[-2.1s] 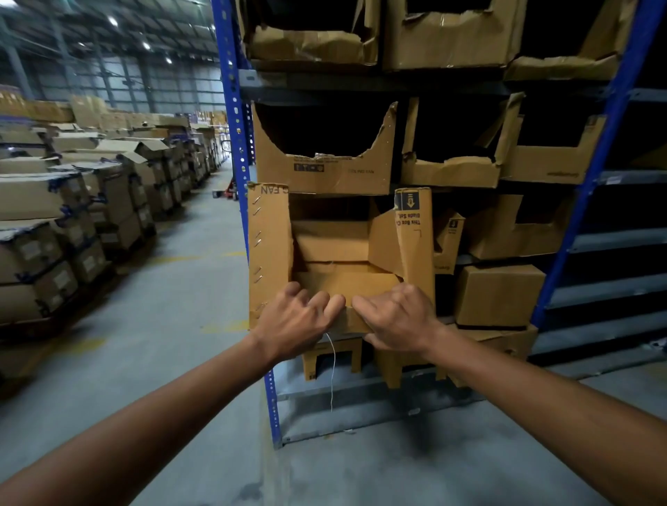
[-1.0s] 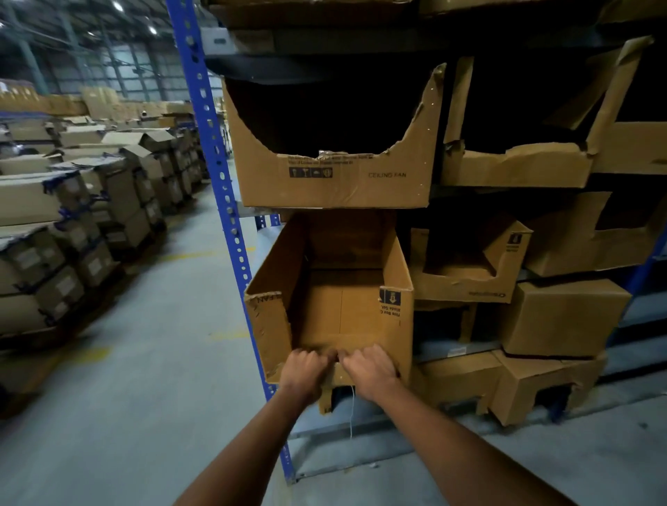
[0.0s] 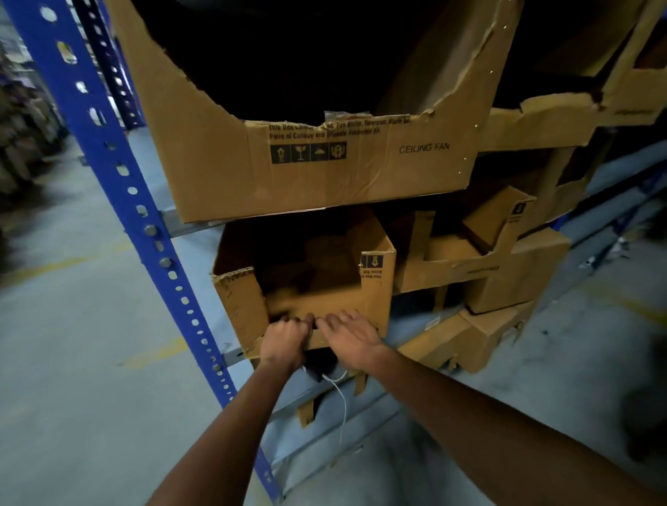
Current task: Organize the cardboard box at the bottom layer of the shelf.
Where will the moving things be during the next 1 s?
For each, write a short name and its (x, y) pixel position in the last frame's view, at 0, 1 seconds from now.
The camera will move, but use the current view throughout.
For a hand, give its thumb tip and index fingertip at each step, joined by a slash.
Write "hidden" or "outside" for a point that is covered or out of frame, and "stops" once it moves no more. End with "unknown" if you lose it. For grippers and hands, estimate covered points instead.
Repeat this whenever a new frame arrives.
open Crompton cardboard box with stapled edge: (307, 282) (318, 291)
left hand: (299, 340)/(307, 315) (537, 365)/(530, 315)
right hand: (338, 348)/(317, 313) (532, 358)/(520, 330)

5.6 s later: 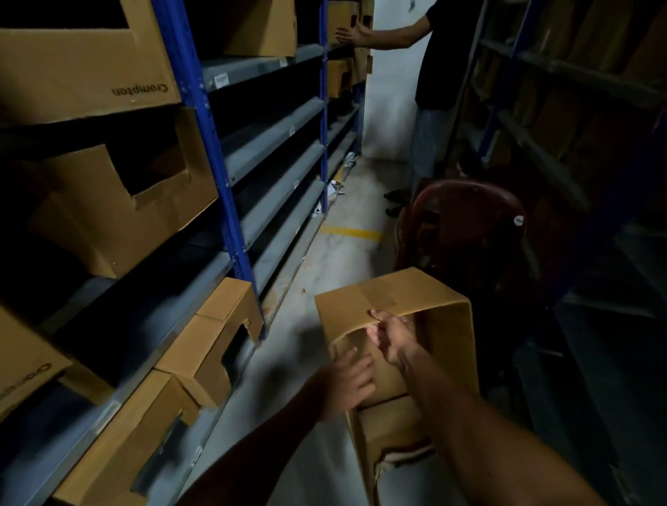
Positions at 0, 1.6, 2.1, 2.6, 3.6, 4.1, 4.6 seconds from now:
cardboard box with torn, taped front: (401, 365) hidden hidden hidden (307, 325) (347, 332) (351, 345)

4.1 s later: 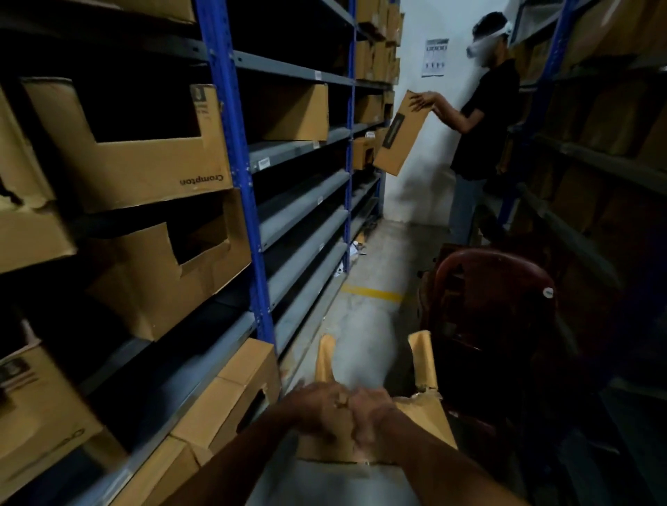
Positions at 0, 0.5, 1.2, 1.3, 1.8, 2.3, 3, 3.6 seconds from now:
cardboard box with torn, taped front: (373, 412) (377, 427) (322, 348) (313, 349) (265, 383) (262, 394) (250, 413) (262, 420)
left hand: (344, 429)/(347, 400) (361, 418)/(364, 400) (289, 409)/(286, 385) (287, 412)/(281, 391) (247, 470)/(241, 451) (256, 474)/(254, 451) (262, 487)/(259, 468) outside/(234, 499)
right hand: (350, 418)/(348, 397) (380, 442)/(371, 406) (358, 403)/(349, 378) (353, 396)/(346, 372) (309, 426)/(308, 407) (317, 444)/(322, 433) (356, 497)/(356, 470) (367, 495)/(358, 462)

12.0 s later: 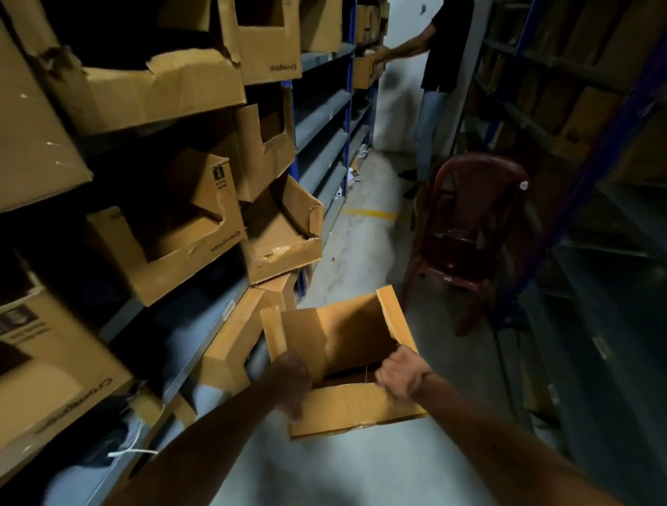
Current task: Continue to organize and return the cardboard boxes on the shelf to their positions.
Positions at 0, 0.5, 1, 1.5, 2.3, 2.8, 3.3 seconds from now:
cardboard box with cut-out front: (342, 360) (364, 398) (344, 432) (304, 427) (327, 385) (322, 411) (305, 382)
left hand: (294, 413)/(295, 381) (307, 471)/(291, 437) outside/(265, 472) outside/(267, 480) outside/(307, 473) (328, 499)/(326, 469) outside/(301, 477)
right hand: (383, 372)/(384, 369) (410, 397)/(407, 396) (398, 422)/(392, 412) (407, 453)/(410, 447) (397, 414)/(388, 405) (392, 415)/(387, 411) (369, 405)/(363, 399)

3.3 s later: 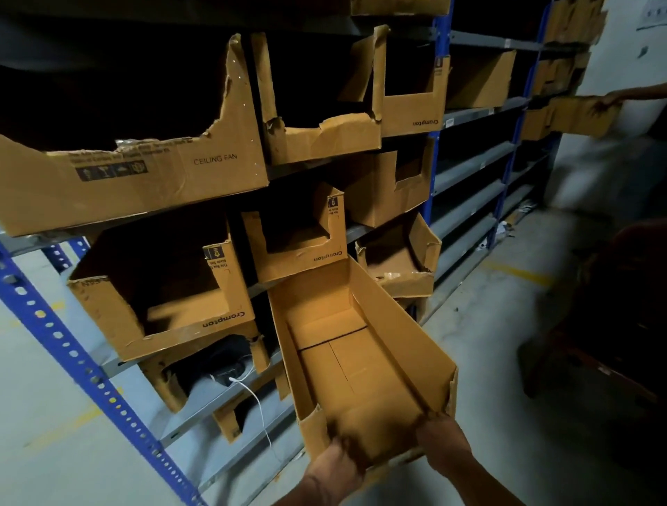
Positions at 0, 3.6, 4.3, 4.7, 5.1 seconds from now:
cardboard box with cut-out front: (360, 365) (332, 309) stops
plain cardboard box with taped bottom: (203, 365) (197, 355) (215, 355) (238, 373) (259, 421)
left hand: (322, 470)/(339, 455) (220, 346)/(216, 342) (212, 350)/(213, 374) (241, 387)/(240, 399) (269, 448)/(272, 452)
right hand: (420, 430)/(419, 425) (236, 347)/(230, 345) (234, 338)/(250, 352) (264, 373)/(274, 380) (301, 423)/(303, 424)

